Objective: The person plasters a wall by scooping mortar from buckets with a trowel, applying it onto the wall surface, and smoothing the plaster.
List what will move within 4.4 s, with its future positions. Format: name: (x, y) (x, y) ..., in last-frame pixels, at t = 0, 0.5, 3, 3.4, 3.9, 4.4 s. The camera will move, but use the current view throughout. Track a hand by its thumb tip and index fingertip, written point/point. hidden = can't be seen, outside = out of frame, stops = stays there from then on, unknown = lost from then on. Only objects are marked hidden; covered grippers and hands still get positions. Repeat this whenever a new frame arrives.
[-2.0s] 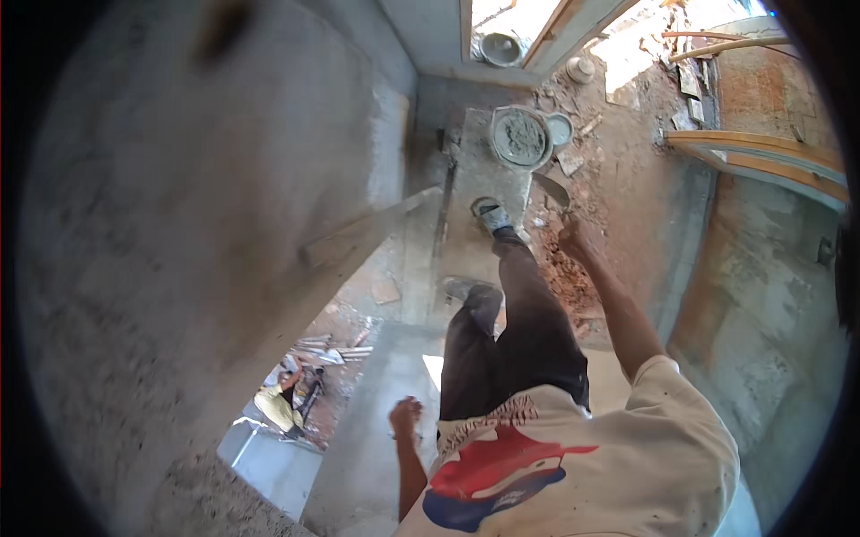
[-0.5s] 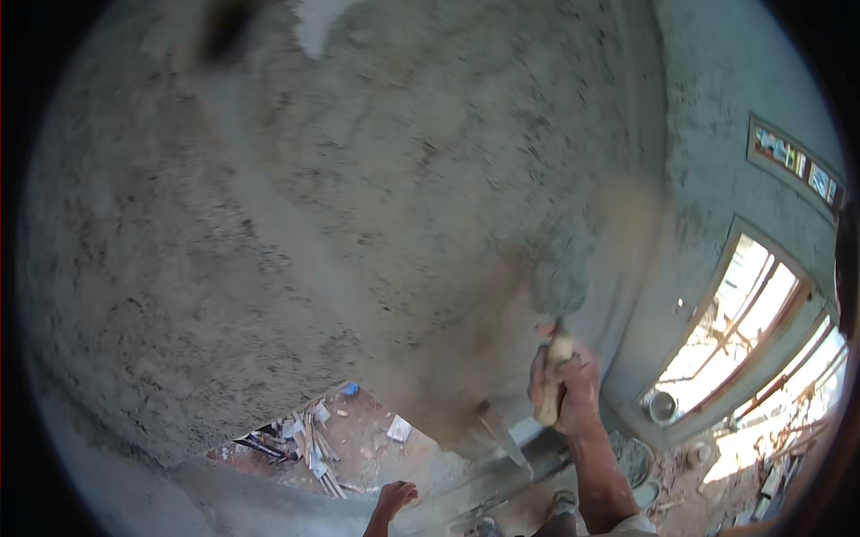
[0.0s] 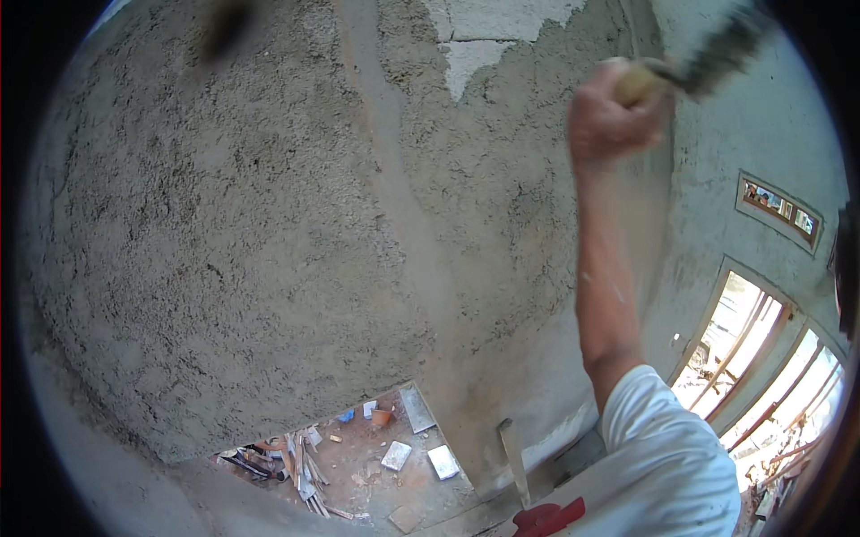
steel trowel with wooden handle: (692, 70) hidden (453, 334) (595, 512) (650, 483) (634, 500)
left hand: (390, 533)/(387, 532) outside (390, 503)/(397, 511) outside outside outside
right hand: (613, 63)/(632, 58) (556, 525)/(562, 524) (452, 350)/(457, 326) (582, 523)/(588, 518) (652, 494)/(653, 494) (633, 507)/(631, 513)

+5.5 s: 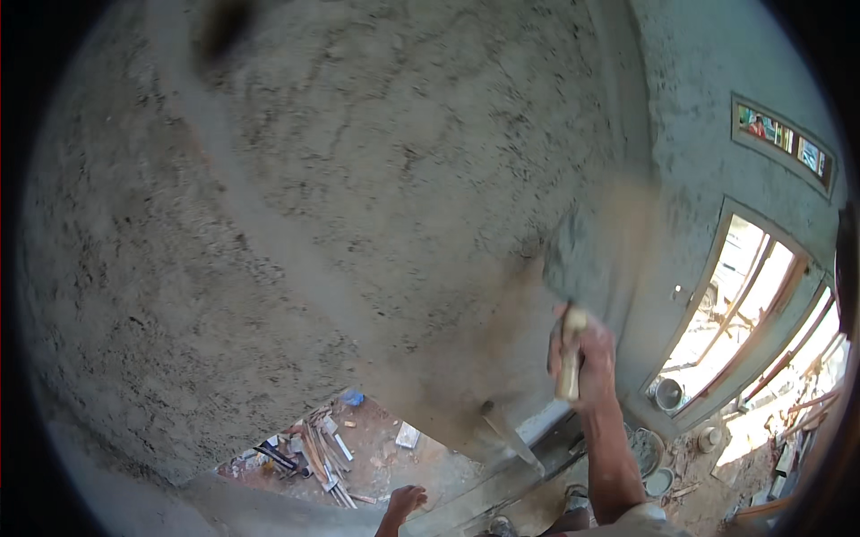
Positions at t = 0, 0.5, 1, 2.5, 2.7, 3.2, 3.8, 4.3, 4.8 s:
steel trowel with wooden handle: (568, 298) hidden (397, 311) (555, 353) (629, 456) hidden hidden hidden hidden
left hand: (421, 491)/(425, 494) (392, 517)/(398, 518) (397, 514)/(401, 514) (333, 79)/(319, 72) (326, 60)/(316, 52) (326, 66)/(303, 53) (540, 82)/(516, 52) outside outside
right hand: (577, 330)/(559, 315) outside (416, 357)/(423, 339) (556, 385)/(566, 369) (623, 478)/(628, 471) (645, 504)/(650, 501) (643, 478)/(648, 478) (635, 474)/(655, 458) (634, 477)/(651, 463)

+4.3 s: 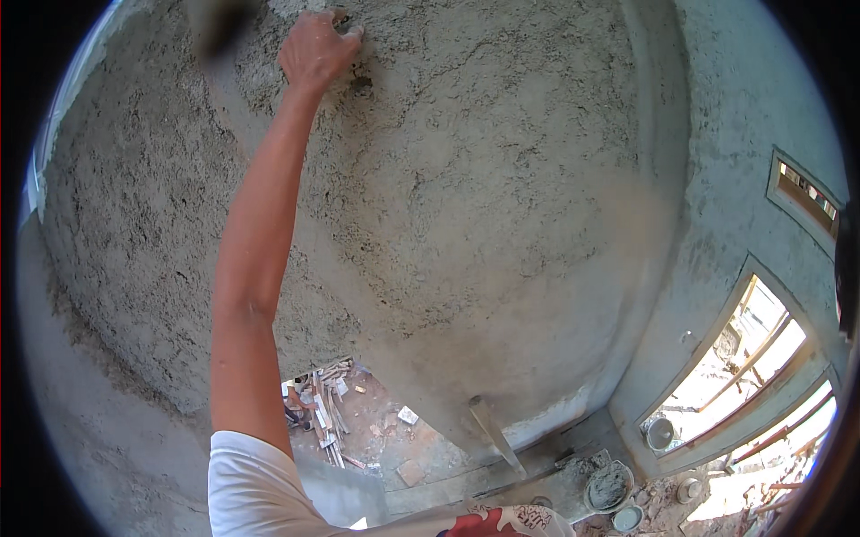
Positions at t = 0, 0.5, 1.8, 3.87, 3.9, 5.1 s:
left hand: (358, 21)/(337, 8) (356, 29)/(345, 22) outside (460, 515)/(458, 519) (458, 515)/(456, 519) (472, 522)/(470, 526)
right hand: (591, 511)/(615, 503) (589, 513)/(610, 506) outside (629, 484)/(631, 489) (630, 483)/(632, 487) (617, 483)/(618, 482)

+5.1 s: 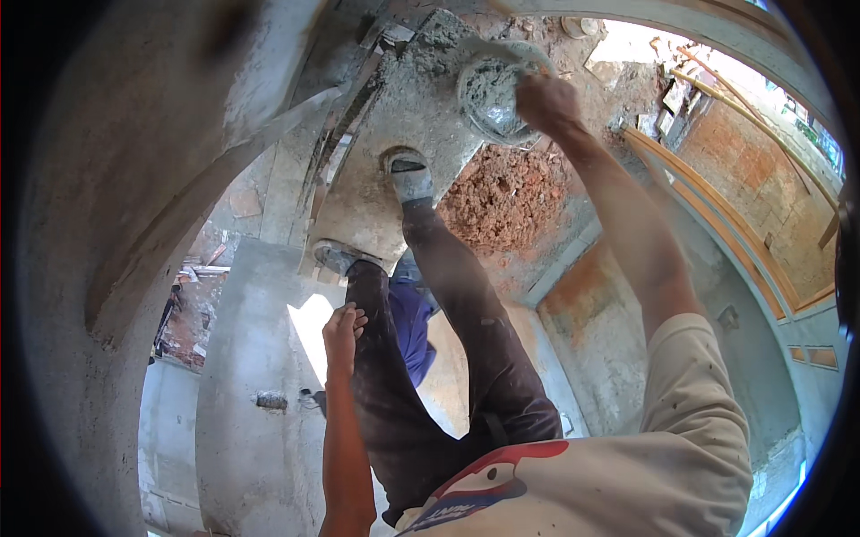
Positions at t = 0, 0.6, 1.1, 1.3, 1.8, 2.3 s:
steel trowel with wooden handle: (517, 58) (482, 63) (526, 98) (577, 146) (557, 123) (502, 118)
left hand: (348, 311)/(353, 305) (350, 313)/(355, 307) (354, 312)/(360, 308) (353, 301)/(359, 297) (349, 302)/(354, 298) (314, 326)/(316, 323)
right hand: (522, 85)/(518, 77) (522, 89)/(522, 84) (532, 125)/(537, 122) (584, 160)/(588, 167) (571, 149)/(575, 154) (495, 129)/(494, 140)

